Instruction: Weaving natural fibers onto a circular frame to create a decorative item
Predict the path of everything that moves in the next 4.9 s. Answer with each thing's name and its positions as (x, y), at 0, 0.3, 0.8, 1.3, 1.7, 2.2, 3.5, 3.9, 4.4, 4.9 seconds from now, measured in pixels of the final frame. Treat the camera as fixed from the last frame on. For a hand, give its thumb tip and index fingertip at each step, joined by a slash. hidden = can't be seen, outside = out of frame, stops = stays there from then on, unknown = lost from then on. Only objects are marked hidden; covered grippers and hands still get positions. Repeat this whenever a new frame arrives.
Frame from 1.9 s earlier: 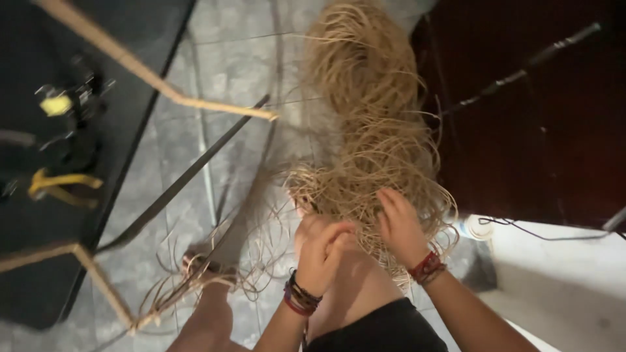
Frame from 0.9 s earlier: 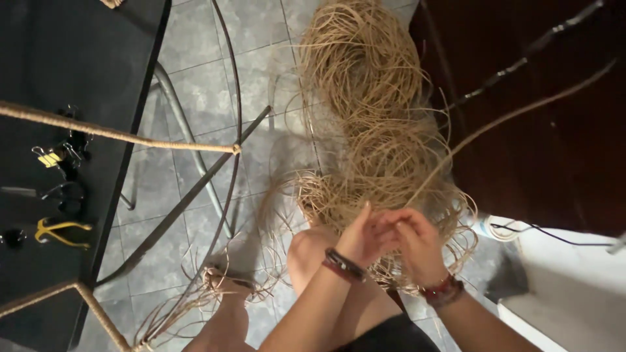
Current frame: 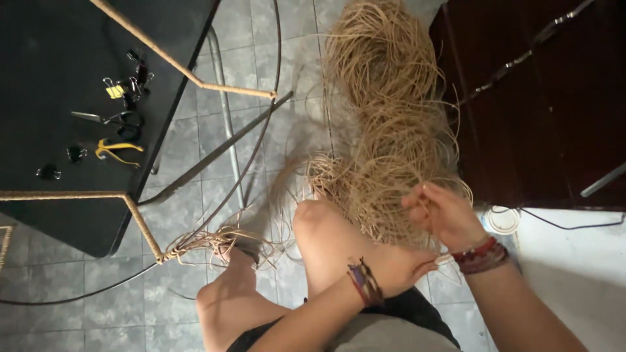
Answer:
thin tan fiber strand: (430, 233) (451, 203) (454, 280) (439, 200) (448, 239) (451, 251) (431, 246) (434, 188) (439, 185) (438, 191)
left hand: (436, 266)/(431, 264) (416, 174)/(437, 165) (427, 200)/(446, 208) (422, 208)/(424, 215) (437, 260)/(438, 255) (378, 141)/(394, 137) (382, 191)/(373, 186) (372, 168)/(360, 182) (438, 199)/(435, 197) (439, 215)/(435, 205)
right hand: (424, 187)/(418, 198) (451, 216)/(444, 238) (439, 215)/(422, 203) (443, 190)/(432, 190) (420, 187)/(405, 202) (461, 232)/(451, 259) (482, 198)/(481, 223) (544, 202)/(544, 238) (442, 202)/(438, 190) (449, 215)/(439, 195)

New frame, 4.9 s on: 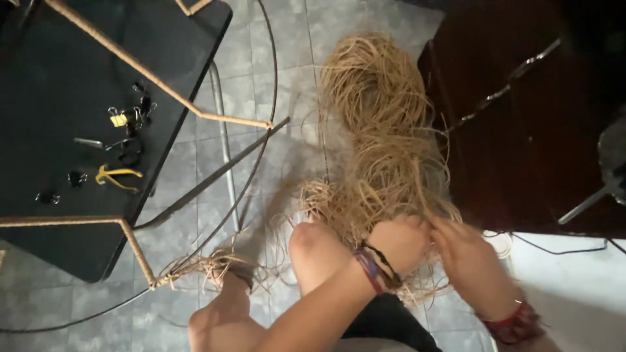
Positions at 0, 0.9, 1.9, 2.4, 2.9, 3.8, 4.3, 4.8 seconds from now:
thin tan fiber strand: (426, 215) (420, 207) (416, 203) (388, 242) (353, 265) (295, 261) (266, 266) (238, 274)
left hand: (427, 238)/(424, 229) (398, 230)/(387, 234) (394, 206)/(400, 204) (370, 232)/(373, 229) (324, 244)/(336, 239) (208, 322)/(218, 297) (220, 331)/(221, 316) (204, 319)/(202, 314)
right hand: (437, 239)/(427, 219) (434, 224)/(421, 206) (429, 220)/(415, 207) (393, 258)/(374, 262) (365, 282)/(357, 293) (375, 235)/(375, 239) (318, 245)/(327, 249) (300, 234)/(311, 234)

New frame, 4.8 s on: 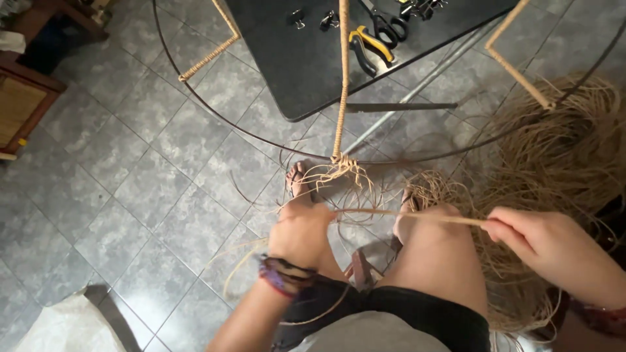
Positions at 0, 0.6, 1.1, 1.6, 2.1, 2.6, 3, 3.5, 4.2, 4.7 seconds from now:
thin tan fiber strand: (391, 213) (384, 227) (369, 214) (362, 196) (336, 184) (351, 203) (358, 174) (359, 172) (386, 173) (383, 178)
left hand: (331, 222)/(325, 215) (379, 229)/(365, 234) (361, 218)/(348, 222) (366, 192)/(356, 166) (400, 190)/(391, 191) (402, 207)/(399, 205) (422, 171)/(420, 169) (416, 200)/(416, 189) (408, 199)/(409, 209) (425, 272)/(430, 274)
right hand: (491, 233)/(496, 240) (439, 246)/(434, 239) (444, 230)/(436, 221) (440, 176)/(423, 168) (403, 163)/(404, 161) (415, 199)/(422, 171) (419, 201)/(423, 196) (426, 191)/(419, 199) (416, 187)/(414, 185) (418, 190)/(416, 188)

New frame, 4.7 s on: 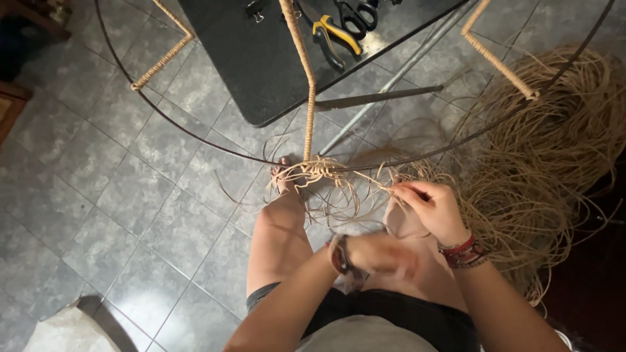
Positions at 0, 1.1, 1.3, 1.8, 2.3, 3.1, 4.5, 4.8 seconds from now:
thin tan fiber strand: (362, 176) (349, 201) (332, 206) (289, 209) (284, 153) (307, 199) hidden hidden
left hand: (410, 268)/(415, 270) (398, 265)/(400, 273) (390, 233)/(391, 228) (364, 190)/(360, 191) (348, 136)/(346, 140) (351, 209)/(361, 222) (477, 237)/(489, 234) (521, 236)/(514, 254)
right hand: (396, 189)/(394, 186) (388, 189)/(382, 186) (383, 188)/(378, 185) (369, 200)/(364, 194) (378, 212)/(374, 208) (389, 210)/(384, 208) (460, 245)/(457, 240) (478, 271)/(486, 283)

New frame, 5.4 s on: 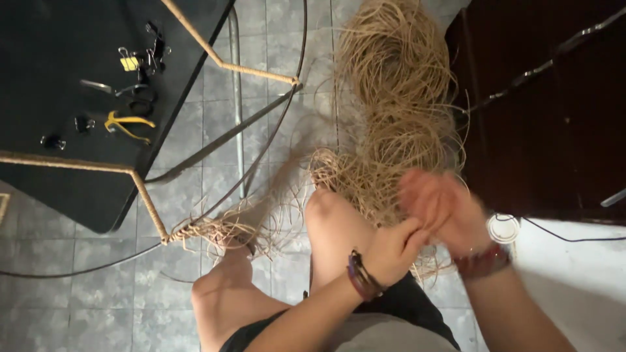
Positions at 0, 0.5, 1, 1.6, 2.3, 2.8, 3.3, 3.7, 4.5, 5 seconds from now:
thin tan fiber strand: (427, 225) (465, 273) (448, 220) (432, 204) (456, 218) (445, 211) (419, 221) (457, 204) (437, 259) (432, 218)
left hand: (425, 231)/(418, 241) (363, 197)/(363, 190) (431, 268)/(422, 279) (425, 240)/(422, 237) (423, 226)/(431, 218) (423, 237)/(426, 235) (430, 170)/(452, 173) (445, 216)/(453, 210) (416, 167)/(432, 177) (388, 165)/(414, 168)
right hand: (442, 169)/(402, 180) (487, 170)/(466, 191) (486, 162)/(465, 169) (478, 169)/(447, 167) (478, 196)/(467, 212) (459, 183)/(436, 184) (440, 250)/(441, 259) (489, 185)/(475, 201) (439, 233)/(433, 250) (454, 226)/(439, 224)

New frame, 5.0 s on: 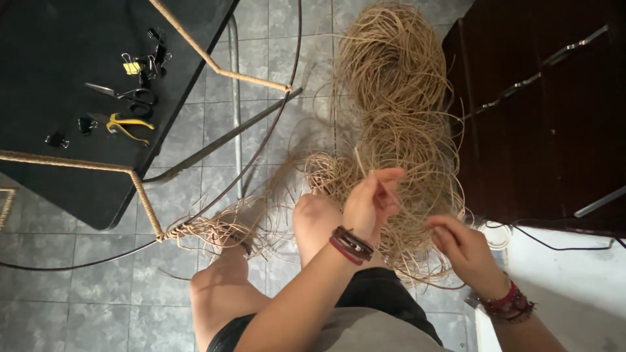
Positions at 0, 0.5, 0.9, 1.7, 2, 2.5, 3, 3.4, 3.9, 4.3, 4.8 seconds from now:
thin tan fiber strand: (416, 223) (419, 217) (413, 212) (328, 210) (303, 273) (262, 272) (248, 274) (245, 249) (227, 242) (185, 203) (250, 210)
left hand: (374, 170)/(399, 174) (394, 178)/(418, 192) (372, 166)/(391, 188) (241, 250)/(241, 247) (297, 277)/(287, 260) (271, 267)/(251, 258) (266, 264)/(246, 242) (220, 270)/(219, 271) (206, 265)/(202, 252) (248, 215)/(227, 196) (269, 232)/(270, 234)
right hand: (438, 231)/(425, 229) (444, 232)/(428, 225) (424, 227)/(413, 223) (414, 206)/(420, 213) (312, 272)/(321, 266) (281, 259)/(287, 259) (272, 254)/(280, 253) (293, 225)/(291, 225) (276, 211)/(275, 211) (229, 185)/(224, 181) (265, 215)/(253, 209)

